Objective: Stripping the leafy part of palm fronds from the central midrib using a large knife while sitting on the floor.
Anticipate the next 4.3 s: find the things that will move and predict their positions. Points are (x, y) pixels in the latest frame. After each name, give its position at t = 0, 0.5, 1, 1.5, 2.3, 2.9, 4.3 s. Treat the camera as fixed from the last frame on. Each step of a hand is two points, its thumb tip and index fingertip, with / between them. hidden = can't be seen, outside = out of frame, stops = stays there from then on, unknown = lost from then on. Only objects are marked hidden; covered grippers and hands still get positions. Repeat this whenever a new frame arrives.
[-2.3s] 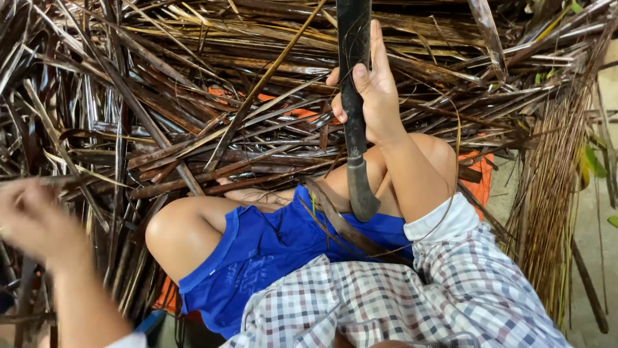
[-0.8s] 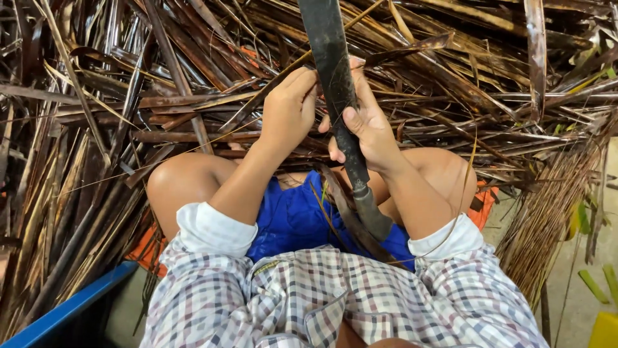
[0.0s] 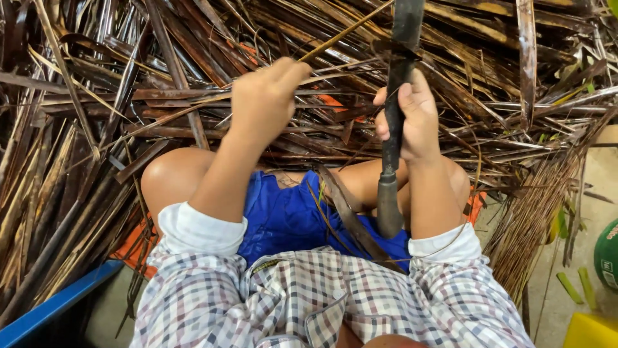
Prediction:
large machete knife: (399, 92) (329, 103) (407, 91) (379, 89) (318, 168) stops
brown palm leaflet with midrib: (275, 87) (275, 93) (270, 86) (233, 67) (316, 88) (483, 153) hidden
left hand: (275, 84)/(307, 74) (301, 89)/(312, 93) (289, 72)/(297, 78) (235, 62)/(251, 58) (295, 92)/(303, 93) (320, 90)/(351, 90) (310, 93)/(320, 60)
right hand: (405, 85)/(396, 78) (335, 115)/(327, 104) (410, 87)/(405, 76) (379, 79)/(374, 77) (358, 120)/(373, 77) (468, 139)/(462, 130) (514, 85)/(547, 73)

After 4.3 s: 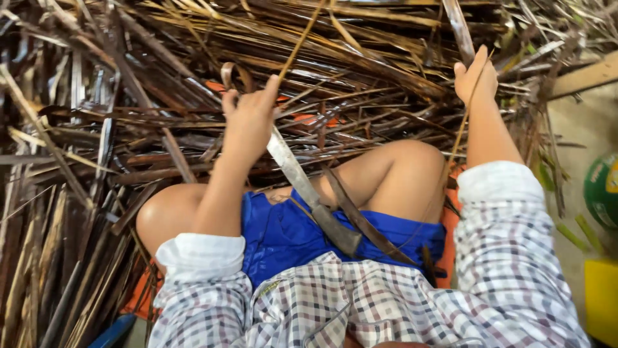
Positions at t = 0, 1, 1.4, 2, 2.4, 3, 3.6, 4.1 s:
large machete knife: (297, 179) (297, 179) (297, 179) (289, 178) (282, 181) (294, 145) (251, 164) (267, 166)
brown palm leaflet with midrib: (460, 29) (433, 87) (432, 52) (180, 93) (175, 101) (198, 104) (310, 90) (338, 97)
left hand: (275, 111)/(275, 80) (384, 82)/(393, 81) (385, 95)/(410, 96) (205, 110)/(214, 98) (215, 124)/(228, 116) (225, 130)/(246, 123) (260, 161)/(267, 152) (263, 171)/(270, 158)
right hand: (459, 63)/(485, 46) (573, 20)/(591, 11) (413, 75)/(411, 66) (282, 163)/(297, 152) (287, 177)/(278, 169) (313, 167)/(307, 153) (285, 193)/(281, 145) (291, 176)/(285, 141)

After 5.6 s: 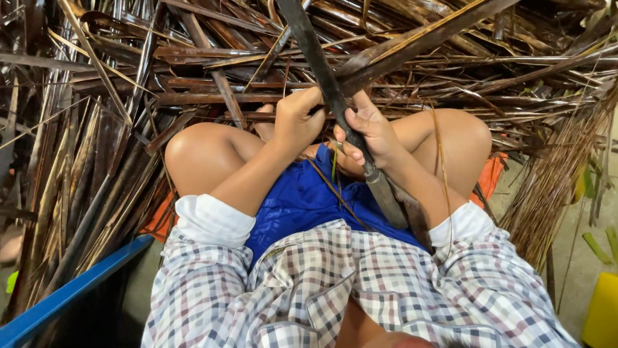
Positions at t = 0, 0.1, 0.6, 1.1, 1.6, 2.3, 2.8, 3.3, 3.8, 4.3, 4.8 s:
large machete knife: (333, 97) (333, 96) (331, 98) (334, 100) (325, 102) (324, 103) (324, 91) (407, 58) (446, 37) (450, 42) (471, 45)
brown palm leaflet with midrib: (415, 43) (418, 46) (363, 42) (407, 50) (378, 53) (370, 48) (389, 38) (385, 43) (367, 42) (343, 41) (304, 54)
left hand: (322, 104)/(327, 106) (327, 98)/(330, 94) (331, 88)/(333, 89) (322, 101)/(327, 98) (329, 99)/(324, 107) (321, 93)/(322, 99) (314, 98)/(317, 105) (250, 105)/(235, 126) (145, 85)/(154, 82) (46, 91)/(63, 71) (32, 77)/(45, 96)
right hand: (348, 112)/(344, 80) (348, 112)/(345, 77) (344, 115)/(340, 78) (346, 112)/(338, 84) (333, 124)/(335, 84) (331, 116)/(331, 75) (337, 112)/(339, 69) (408, 50)/(402, 22) (455, 7)/outside (463, 6)/outside (494, 8)/outside

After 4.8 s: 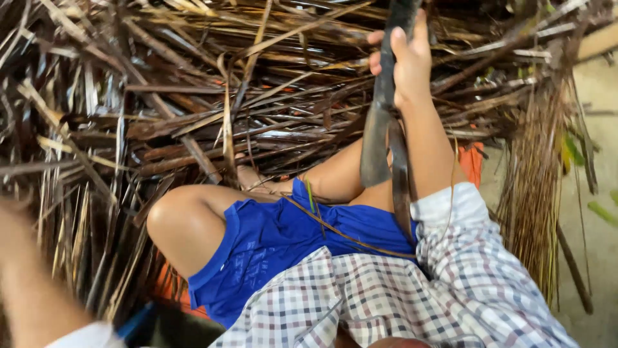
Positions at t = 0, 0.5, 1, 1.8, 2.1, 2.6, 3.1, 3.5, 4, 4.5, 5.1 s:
large machete knife: (390, 63) (254, 113) (264, 124) (270, 122) (284, 116) (328, 97) (338, 90) (355, 89) stops
brown palm leaflet with midrib: (261, 102) (267, 87) (309, 60) (304, 62) (306, 59) (299, 70) (294, 73) (289, 75) (271, 90) (251, 102) (223, 114)
left hand: (18, 190)/(31, 202) (247, 112)/(247, 104) (256, 125)/(258, 133) (248, 123)/(252, 129) (248, 122)/(249, 119) (241, 125)/(240, 123) (212, 135)/(215, 133) (184, 150)/(189, 146) (144, 177)/(151, 174) (94, 203)/(105, 200) (41, 230)/(48, 224)
right hand: (396, 29)/(409, 6) (275, 146)/(284, 82) (282, 142)/(268, 101) (281, 139)/(270, 95) (285, 128)/(285, 78) (323, 92)/(330, 47) (333, 83)/(341, 40) (350, 73)/(359, 30) stops

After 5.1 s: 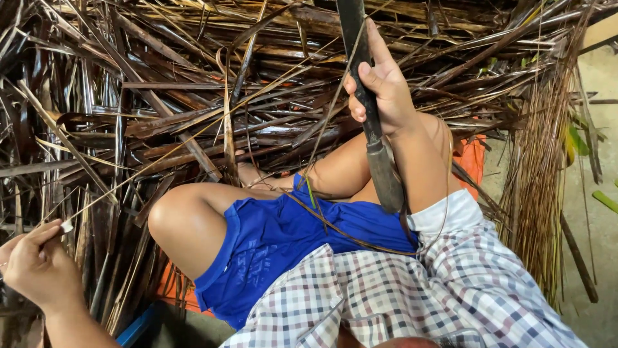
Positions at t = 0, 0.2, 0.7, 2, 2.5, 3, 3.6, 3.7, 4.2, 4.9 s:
large machete knife: (363, 82) (364, 82) (364, 83) (364, 85) (330, 99) (333, 98) (273, 111) (271, 111) (361, 93) (277, 115)
brown palm leaflet with midrib: (227, 111) (213, 121) (196, 133) (83, 169) (287, 94) (260, 103) (228, 131) (226, 131) (204, 127) (228, 139)
left hand: (48, 229)/(55, 224) (26, 245)/(28, 240) outside (119, 157)/(104, 155) (306, 81)/(295, 78) (271, 107)/(261, 82) (254, 116)/(259, 104) (251, 114)/(261, 103) (217, 108)/(222, 106) (248, 123)/(259, 122)
right hand: (360, 68)/(368, 22) (361, 66)/(370, 22) (362, 66)/(370, 19) (362, 65)/(353, 40) (334, 98)/(315, 70) (331, 94)/(328, 53) (294, 141)/(278, 107) (293, 142)/(275, 114) (360, 73)/(352, 63) (296, 139)/(278, 124)

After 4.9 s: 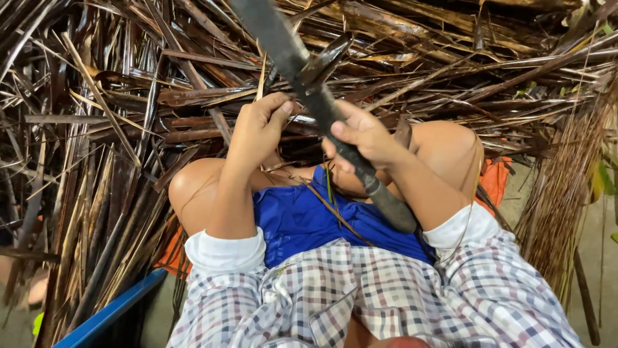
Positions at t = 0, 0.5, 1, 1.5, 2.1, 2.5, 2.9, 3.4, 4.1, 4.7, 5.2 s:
large machete knife: (319, 102) (382, 95) (301, 106) (355, 101) (389, 96) (298, 109) (329, 104) (351, 117) (325, 153) stops
brown palm leaflet with midrib: (266, 118) (264, 118) (262, 119) (264, 120) (262, 118) (254, 140) (256, 142) (267, 134) (312, 125) (358, 136) (548, 131)
left hand: (288, 105)/(298, 106) (282, 109)/(292, 118) (281, 114)/(288, 112) (292, 104)/(292, 103) (281, 105)/(288, 97) (294, 123)/(306, 133) (292, 118)/(307, 123) (291, 117)/(303, 119) (311, 125)/(311, 123) (353, 138)/(358, 138) (303, 102)/(306, 96)
right hand: (334, 128)/(317, 111) (379, 89)/(370, 66) (324, 139)/(309, 121) (359, 113)/(349, 98) (386, 88)/(375, 61) (328, 146)/(311, 123) (341, 132)/(324, 111) (345, 109)/(344, 102) (348, 128)/(346, 119) (386, 144)/(382, 134) (562, 131)/(553, 122)

